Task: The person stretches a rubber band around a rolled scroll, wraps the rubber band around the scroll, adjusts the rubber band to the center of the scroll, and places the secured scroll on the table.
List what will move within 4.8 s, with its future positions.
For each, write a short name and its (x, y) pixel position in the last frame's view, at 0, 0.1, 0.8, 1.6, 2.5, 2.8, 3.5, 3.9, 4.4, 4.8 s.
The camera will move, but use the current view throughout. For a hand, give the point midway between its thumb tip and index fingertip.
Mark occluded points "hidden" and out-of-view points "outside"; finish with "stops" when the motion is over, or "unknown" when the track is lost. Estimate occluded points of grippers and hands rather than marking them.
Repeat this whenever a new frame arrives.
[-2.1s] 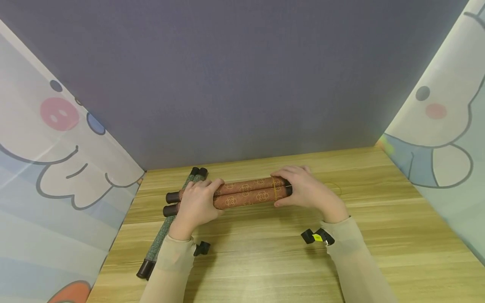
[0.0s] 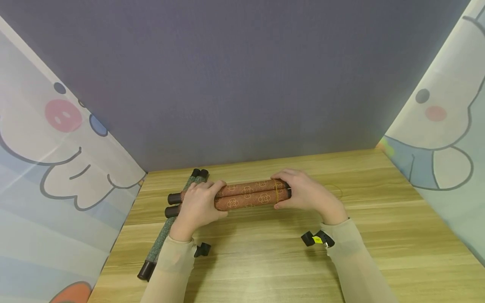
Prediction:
right hand: (274, 195) (273, 195) (268, 201) (271, 202) (274, 196) (274, 198) (271, 198) (267, 201) (261, 204) (265, 202)

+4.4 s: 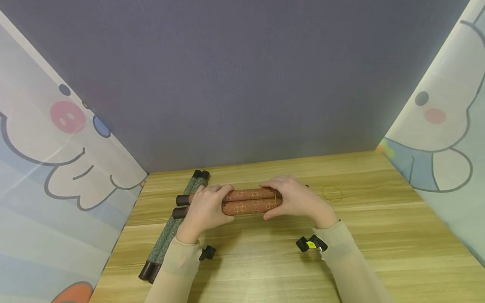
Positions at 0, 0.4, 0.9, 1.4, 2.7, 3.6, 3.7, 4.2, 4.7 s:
right hand: (262, 204) (266, 202) (272, 199) (273, 200) (270, 200) (259, 206) (259, 205) (265, 202) (271, 200)

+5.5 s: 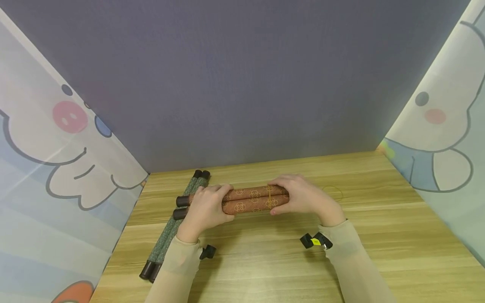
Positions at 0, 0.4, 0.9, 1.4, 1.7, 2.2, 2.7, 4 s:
red-brown patterned scroll: (243, 200) (242, 200) (245, 202) (244, 201) (244, 201) (247, 198) (249, 198) (253, 198)
right hand: (270, 201) (268, 201) (256, 207) (260, 204) (265, 202) (273, 200) (276, 199) (262, 203)

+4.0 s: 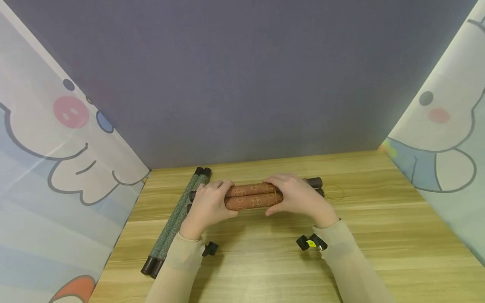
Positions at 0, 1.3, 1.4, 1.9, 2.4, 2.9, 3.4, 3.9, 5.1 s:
right hand: (264, 201) (273, 196) (273, 195) (272, 197) (266, 200) (260, 203) (264, 201) (269, 199) (265, 202)

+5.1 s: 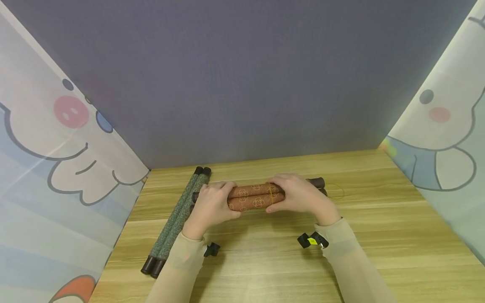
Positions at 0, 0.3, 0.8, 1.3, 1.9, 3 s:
right hand: (265, 201) (254, 208) (260, 203) (266, 202) stops

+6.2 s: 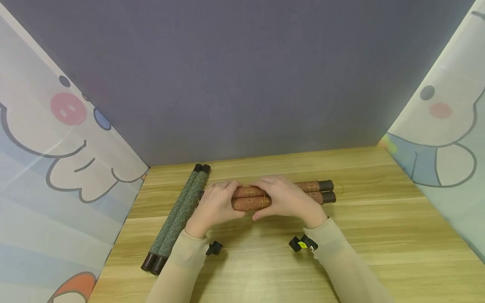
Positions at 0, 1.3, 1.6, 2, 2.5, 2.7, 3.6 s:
red-brown patterned scroll: (267, 197) (265, 190) (262, 186) (261, 182) stops
left hand: (241, 202) (238, 198) (239, 193) (241, 189) stops
right hand: (250, 206) (293, 190) (301, 185) (311, 181) (334, 181) (338, 182) (339, 186)

